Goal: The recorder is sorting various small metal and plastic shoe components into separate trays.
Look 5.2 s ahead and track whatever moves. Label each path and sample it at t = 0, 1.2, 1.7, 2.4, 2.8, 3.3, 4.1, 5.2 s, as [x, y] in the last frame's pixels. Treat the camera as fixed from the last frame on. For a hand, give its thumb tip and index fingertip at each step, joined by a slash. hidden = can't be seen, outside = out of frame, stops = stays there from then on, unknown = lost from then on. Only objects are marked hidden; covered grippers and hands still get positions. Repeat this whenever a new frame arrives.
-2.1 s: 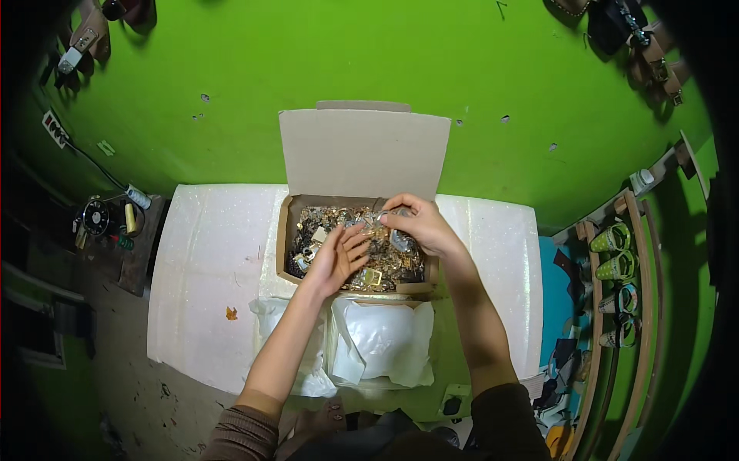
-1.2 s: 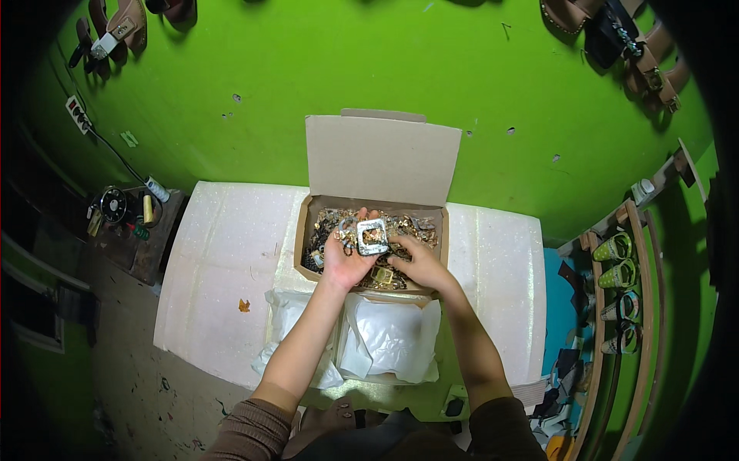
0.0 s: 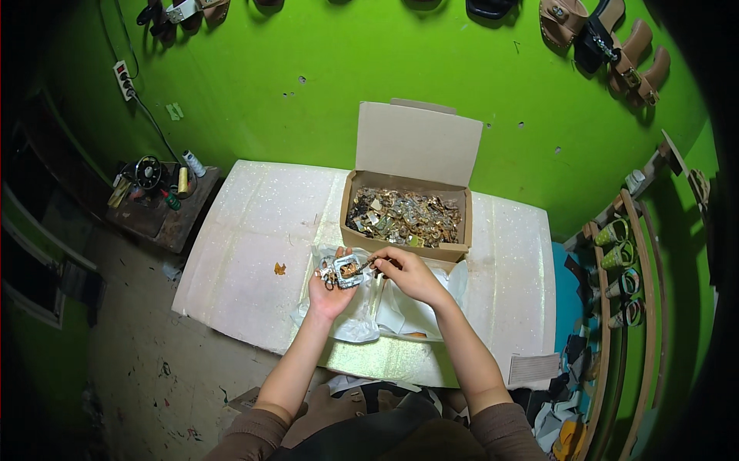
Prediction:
square silver buckle: [349, 271] [366, 283] [367, 283] [366, 286] [363, 293] [336, 294] [306, 271] [317, 263]
bunch of small metal shoe ornaments: [330, 273] [341, 284] [340, 283] [339, 286] [339, 291] [319, 297] [321, 288] [312, 283]
black beaded chain: [367, 264] [416, 310] [420, 318] [412, 326] stops
left hand: [327, 263]/[340, 248] [337, 276]/[351, 262] [336, 274]/[348, 259] [335, 277]/[348, 262] [336, 281]/[349, 267] [315, 289]/[327, 274] [320, 275]/[334, 267] [306, 272]/[320, 263]
right hand: [379, 263]/[374, 262] [423, 309]/[417, 306] [430, 321]/[425, 318] [416, 320]/[410, 317] [424, 296]/[422, 293] [408, 288]/[406, 283] [347, 296]/[346, 293] [369, 292]/[367, 277]

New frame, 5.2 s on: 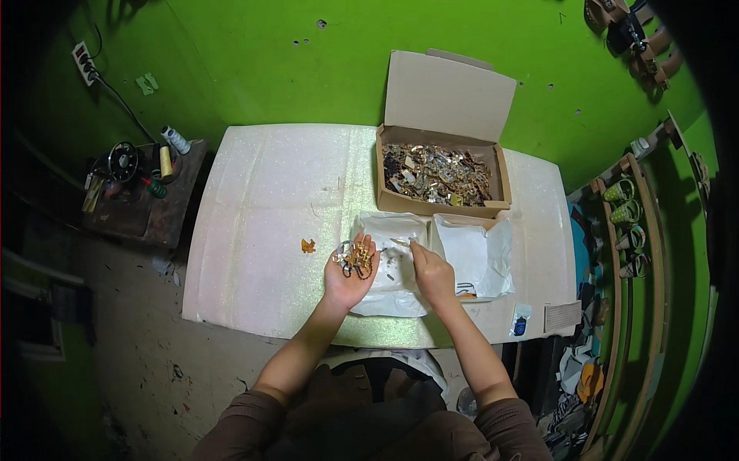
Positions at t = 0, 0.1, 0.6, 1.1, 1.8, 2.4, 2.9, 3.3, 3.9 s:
square silver buckle: [401, 242] [401, 243] [412, 249] [461, 253] [459, 240] [456, 252] stops
bunch of small metal shoe ornaments: [353, 258] [354, 259] [358, 265] [378, 267] [384, 270] [383, 271] [379, 270] [381, 275] [388, 277]
left hand: [344, 246]/[360, 234] [344, 247]/[359, 236] [349, 254]/[360, 241] [369, 257]/[380, 243] [374, 261]/[384, 245] [373, 263]/[383, 247] [369, 263]/[379, 246] [370, 267]/[380, 251] [379, 264]/[390, 255]
right hand: [420, 260]/[417, 244] [421, 259]/[417, 243] [427, 258]/[421, 244] [460, 252]/[452, 249] [448, 251]/[447, 247] [441, 256]/[439, 255] [414, 294]/[422, 260] [419, 306]/[421, 276] [393, 257]/[385, 251]

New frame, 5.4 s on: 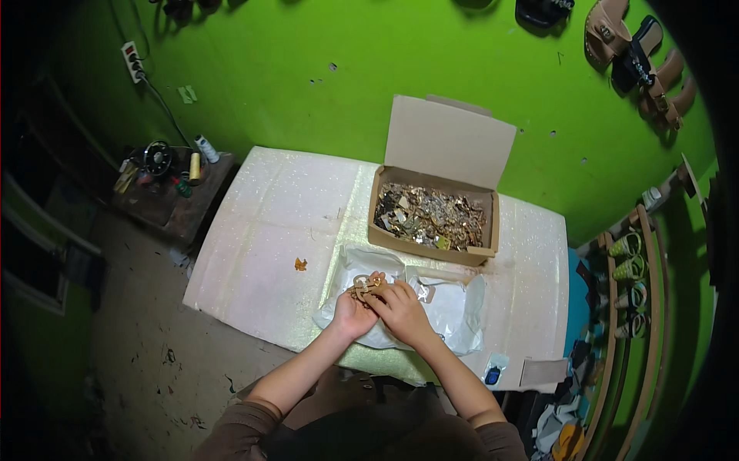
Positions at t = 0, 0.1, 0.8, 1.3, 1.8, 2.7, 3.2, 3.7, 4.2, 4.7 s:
bunch of small metal shoe ornaments: [364, 292] [359, 293] [374, 313] [364, 307] [364, 303] [361, 305] [369, 308] [373, 311] [369, 312] [361, 309]
gold loop buckle: [363, 282] [358, 282] [382, 307] [433, 279] [410, 293] [411, 294] hidden hidden hidden [414, 293]
shiny gold shoe ornament: hidden hidden hidden [369, 306] [369, 303] [366, 306] [376, 308] [386, 301] [383, 303] [418, 290]
left hand: [360, 284]/[374, 273] [358, 284]/[371, 272] [372, 304]/[382, 297] [357, 302]/[369, 289] [358, 296]/[368, 283] [355, 299]/[365, 286] [362, 299]/[375, 292] [365, 302]/[381, 294] [364, 303]/[377, 294] [355, 300]/[367, 285]
right hand: [381, 309]/[369, 296] [386, 308]/[376, 292] [384, 320]/[371, 296] [419, 294]/[424, 262] [413, 302]/[414, 288] [415, 305]/[414, 289] [390, 297]/[380, 289] [393, 301]/[388, 296] [389, 292]/[382, 290] [437, 298]/[435, 296]

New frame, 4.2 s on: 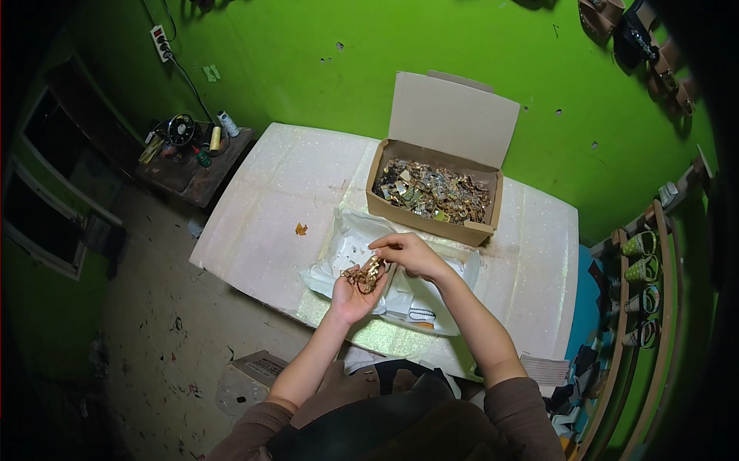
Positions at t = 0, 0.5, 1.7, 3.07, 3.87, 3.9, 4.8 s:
shiny gold shoe ornament: [374, 266] [421, 268] [431, 262] stops
right hand: [379, 253]/[373, 251] [439, 278]/[438, 276] [358, 275]/[359, 271] [423, 260]/[419, 255] [388, 269]/[387, 261] [388, 269]/[386, 262] [419, 265]/[417, 262]

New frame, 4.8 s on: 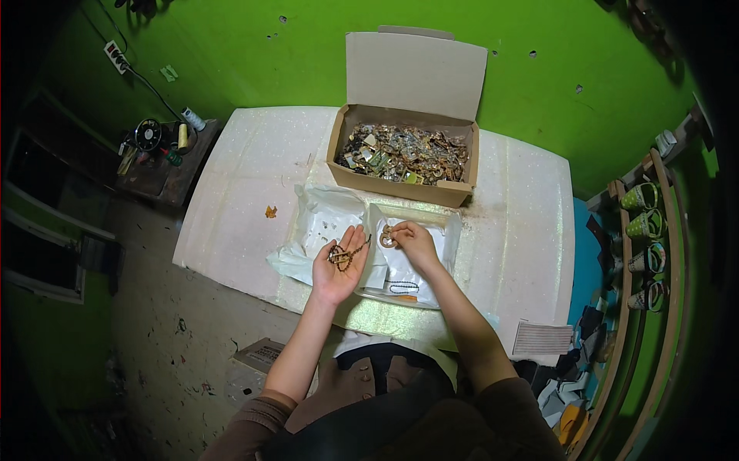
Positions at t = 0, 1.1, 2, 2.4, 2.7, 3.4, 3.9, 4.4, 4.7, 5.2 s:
bunch of small metal shoe ornaments: [341, 256] [338, 254] [348, 246] [343, 247] [342, 246] [343, 246] [350, 247] [353, 249] [376, 250] [409, 236]
black beaded chain: [352, 252] [341, 253] [370, 253] [386, 254] [418, 260] [386, 283] [401, 283] stops
left hand: [336, 242]/[352, 228] [335, 246]/[346, 239] [338, 244]/[353, 229] [334, 246]/[349, 230] [334, 246]/[348, 231] [335, 246]/[349, 231] [341, 246]/[356, 232] [345, 249]/[361, 234] [364, 253]/[384, 247] [355, 250]/[373, 241]
right hand: [395, 234]/[393, 231] [350, 255]/[348, 248] [402, 236]/[397, 233] [422, 256]/[423, 253] [438, 262]/[438, 259] [393, 288]/[391, 285] [424, 284]/[420, 287] [409, 278]/[409, 274] [383, 254]/[382, 241] [416, 239]/[417, 236]

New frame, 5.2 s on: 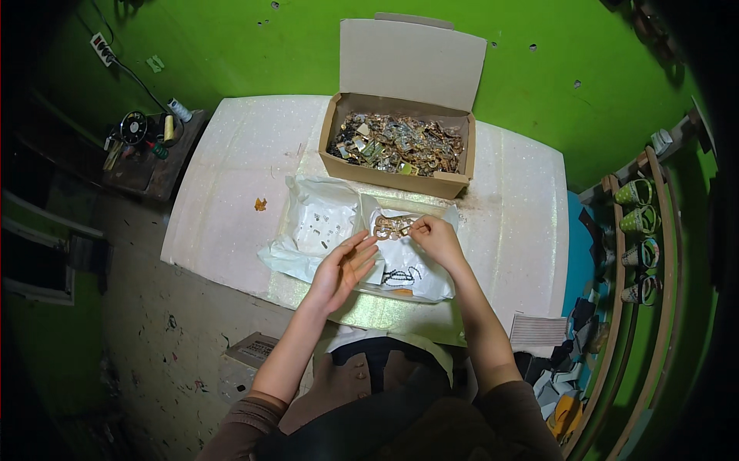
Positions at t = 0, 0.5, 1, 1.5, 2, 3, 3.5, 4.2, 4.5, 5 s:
bunch of small metal shoe ornaments: [405, 228] [396, 228] [396, 228] [394, 234] [392, 235] [382, 263] [379, 257] [374, 259] stops
black beaded chain: [398, 280] [398, 280] [398, 280] [399, 268] [399, 263] [407, 265] [401, 252] hidden hidden hidden
black beaded chain: [401, 274] [401, 274] [401, 274] [404, 265] [413, 266] [418, 248] [406, 241] [409, 221] stops
gold loop buckle: [382, 229] [382, 229] [382, 229] [383, 243] [380, 241] [385, 277] [384, 269] [375, 259] stops
white tray liner sheet: [406, 251] [406, 251] [410, 251] [410, 253] [408, 253] [405, 252] [397, 238] stops
left hand: [351, 244]/[369, 234] [382, 285]/[398, 275] [354, 264]/[354, 263] [360, 285]/[375, 266] [362, 277]/[357, 252] [401, 319]/[400, 305] [394, 292]/[399, 285] [365, 293]/[373, 278] stops
right hand: [412, 232]/[413, 229] [409, 270]/[406, 261] [414, 283]/[414, 281] [416, 288]/[419, 290] [407, 292]/[416, 296] [428, 220]/[415, 213] [415, 230]/[403, 222] [378, 259]/[362, 249] [381, 266]/[373, 252] [377, 261]/[376, 253]

